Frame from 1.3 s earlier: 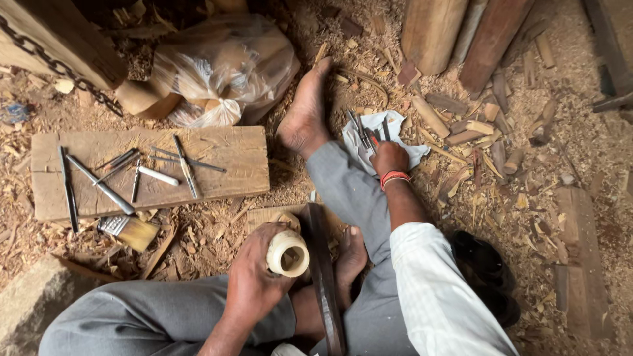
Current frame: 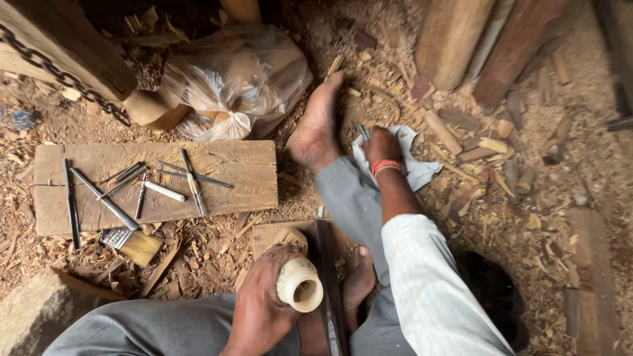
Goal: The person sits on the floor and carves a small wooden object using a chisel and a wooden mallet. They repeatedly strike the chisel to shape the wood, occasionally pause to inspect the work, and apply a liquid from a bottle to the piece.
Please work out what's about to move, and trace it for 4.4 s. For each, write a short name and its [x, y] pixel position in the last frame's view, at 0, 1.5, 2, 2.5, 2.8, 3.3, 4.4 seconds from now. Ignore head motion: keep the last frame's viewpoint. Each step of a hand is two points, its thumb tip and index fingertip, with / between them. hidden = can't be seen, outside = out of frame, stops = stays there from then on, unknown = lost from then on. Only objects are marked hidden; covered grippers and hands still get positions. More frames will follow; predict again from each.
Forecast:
cream plastic bottle: [299, 285] [290, 288] [304, 291] [301, 285] [302, 283] [305, 306] [325, 323]
flat chisel with red marking: hidden [388, 175] [388, 175] [394, 168] [414, 169] outside outside
short metal chisel: [364, 133] [317, 312] hidden hidden hidden hidden hidden
left hand: [307, 297]/[292, 252] [308, 306]/[286, 263] [311, 299]/[294, 256] [312, 300]/[292, 253] [312, 303]/[294, 254] [311, 324]/[296, 281] [319, 338]/[324, 300]
right hand: [364, 143]/[373, 135] [307, 319]/[300, 292] [404, 172]/[404, 170] [394, 176]/[401, 177] [416, 185]/[414, 186] [390, 352]/[399, 355] [405, 352]/outside

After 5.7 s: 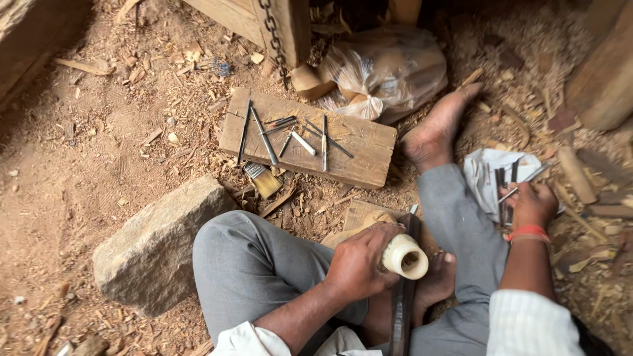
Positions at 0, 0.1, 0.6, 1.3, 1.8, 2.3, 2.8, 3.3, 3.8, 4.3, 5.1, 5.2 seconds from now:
cream plastic bottle: [402, 255] [402, 254] [391, 255] [401, 263] [400, 243] [402, 244] [402, 243] [401, 245] [403, 245] [405, 245] [404, 241] [402, 239]
slim metal chisel: [522, 184] [517, 200] [452, 256] [427, 257] hidden hidden hidden hidden hidden hidden hidden hidden
bunch of long dark chisels: [506, 190] [506, 190] [506, 190] [506, 190] [506, 190] [507, 197] [506, 206] [509, 204] [522, 219] [562, 235] [445, 260] [429, 246]
left hand: [396, 273]/[400, 228] [395, 274]/[398, 230] [391, 276]/[394, 230] [393, 280]/[401, 236] [397, 264]/[404, 216] [403, 261]/[408, 215] stops
right hand: [519, 184]/[518, 185] [522, 193]/[519, 193] [451, 271]/[451, 254] [432, 288]/[435, 282] [513, 215]/[512, 207] [505, 209]/[514, 209] [524, 218]/[524, 216] [522, 209]/[533, 211] [520, 216]/[525, 213] [548, 249]/[550, 238] [442, 264]/[448, 261] [439, 255]/[447, 253]

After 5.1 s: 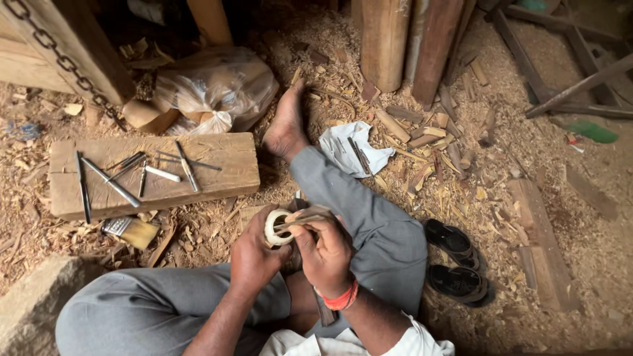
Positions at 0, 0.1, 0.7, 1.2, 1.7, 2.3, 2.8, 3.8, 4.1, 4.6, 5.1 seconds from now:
cream plastic bottle: [278, 227] [276, 227] [278, 224] [282, 225] [290, 232] [282, 233] [280, 234] [282, 239] stops
bunch of long dark chisels: [300, 221] [286, 218] hidden hidden hidden hidden hidden hidden hidden hidden hidden
thin dark metal rod: [357, 154] [357, 154] [357, 154] [360, 153] hidden hidden [208, 167] stops
flat steel file: hidden hidden hidden hidden hidden hidden hidden [212, 164] [213, 175] [238, 160] [240, 164]
left hand: [287, 245]/[271, 205] [285, 245]/[271, 205] [285, 241]/[270, 201] [291, 243]/[274, 200] [292, 250]/[277, 212] [285, 251]/[271, 213] [289, 251]/[272, 210] [290, 256]/[272, 216] stops
right hand: [296, 224]/[298, 220] [294, 220]/[297, 215] [329, 190]/[326, 182] [364, 171]/[370, 172] [351, 148]/[348, 148] [246, 166]/[241, 163] [381, 170]/[379, 166] [236, 174]/[236, 172] [240, 188]/[235, 180] [259, 171]/[258, 165] [299, 152]/[294, 147]

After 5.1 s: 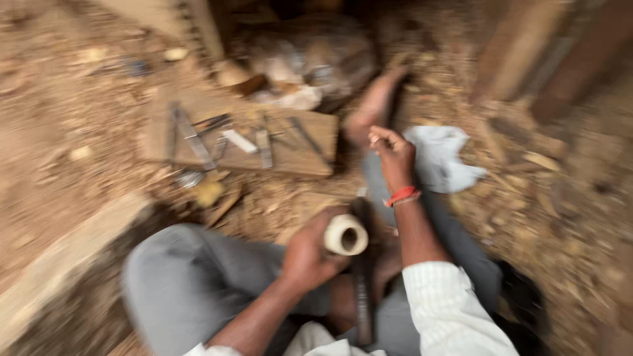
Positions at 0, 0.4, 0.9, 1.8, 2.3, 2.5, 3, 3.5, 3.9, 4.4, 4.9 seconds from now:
cream plastic bottle: [344, 234] [343, 232] [342, 237] [350, 234] [342, 226] [342, 228] [345, 227] [346, 231] [351, 235] [348, 246] [347, 255]
bunch of small metal bits: [444, 170] [444, 170] [452, 178] [408, 231] hidden hidden hidden hidden hidden hidden hidden
left hand: [348, 254]/[343, 209] [350, 251]/[344, 204] [348, 256]/[343, 208] [352, 254]/[350, 208] [351, 245]/[346, 201] [351, 246]/[345, 202] [348, 248]/[345, 201] [355, 250]/[348, 203] [360, 249]/[351, 206] [352, 266]/[343, 222] [354, 276]/[342, 233]
right hand: [376, 139]/[372, 132] [460, 178]/[465, 173] [442, 187]/[449, 187] [422, 223]/[410, 225] [367, 240]/[363, 231] [370, 243]/[359, 219] [462, 181]/[465, 177] [447, 156]/[449, 159] [433, 140]/[436, 139] [380, 239]/[379, 237] [356, 277]/[354, 260]

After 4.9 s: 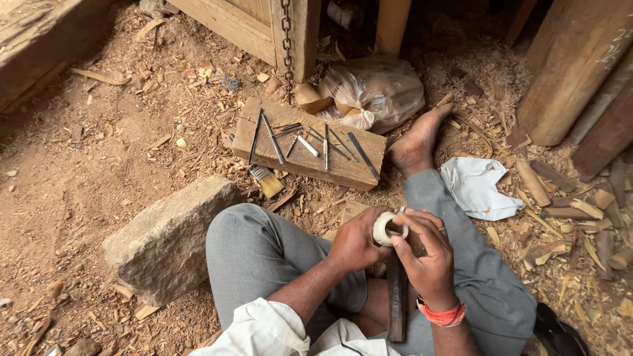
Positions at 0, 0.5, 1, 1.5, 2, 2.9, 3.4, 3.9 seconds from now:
cream plastic bottle: [389, 228] [389, 227] [370, 217] [371, 211] [370, 186] [290, 175] [344, 178] [346, 244]
left hand: [391, 248]/[388, 208] [394, 246]/[389, 205] [378, 236]/[375, 199] [374, 233]/[378, 198] [397, 206]/[392, 167] [320, 182]/[298, 152] [433, 200]/[424, 163] [359, 273]/[355, 228]
right hand: [398, 238]/[400, 222] [390, 243]/[403, 218] [409, 236]/[427, 213] [600, 321]/[604, 317] outside/[514, 342] [506, 264]/[502, 260] [481, 257]/[500, 235] [578, 153]/[559, 136]

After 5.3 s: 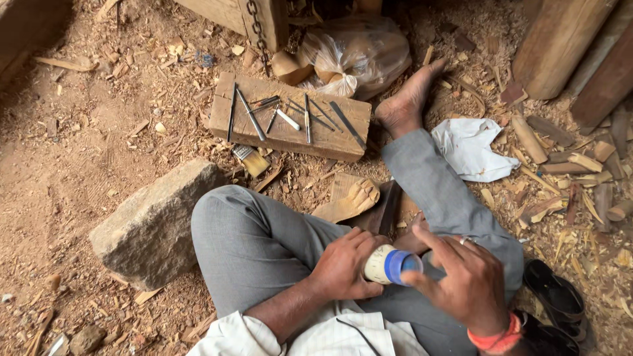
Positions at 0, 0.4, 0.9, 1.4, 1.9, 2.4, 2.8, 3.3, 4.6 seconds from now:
cream plastic bottle: [380, 264] [374, 259] [412, 222] [533, 193] [529, 196] [529, 194] [529, 192] [523, 143] [539, 148]
blue bottle cap: [404, 267] [396, 260] [435, 231] [570, 188] [567, 188] hidden hidden hidden [572, 135]
white cloth: [472, 149] [472, 149] [472, 149] [472, 149] [472, 149] [472, 149] [472, 149] [472, 149] [310, 161]
left hand: [377, 289]/[383, 240] [375, 288]/[378, 239] [390, 248]/[384, 203] [307, 163]/[306, 151] [255, 146]/[251, 140] [257, 153]/[256, 146] [253, 137]/[251, 131] [249, 150]/[248, 151] [290, 159]/[275, 139]
right hand: [404, 275]/[405, 235] [395, 295]/[401, 241] [406, 240]/[433, 210] [561, 172]/[607, 176] [552, 183]/[607, 174] [513, 161]/[516, 154] [554, 167]/[567, 169] [548, 114]/[568, 110] [344, 187]/[341, 180]

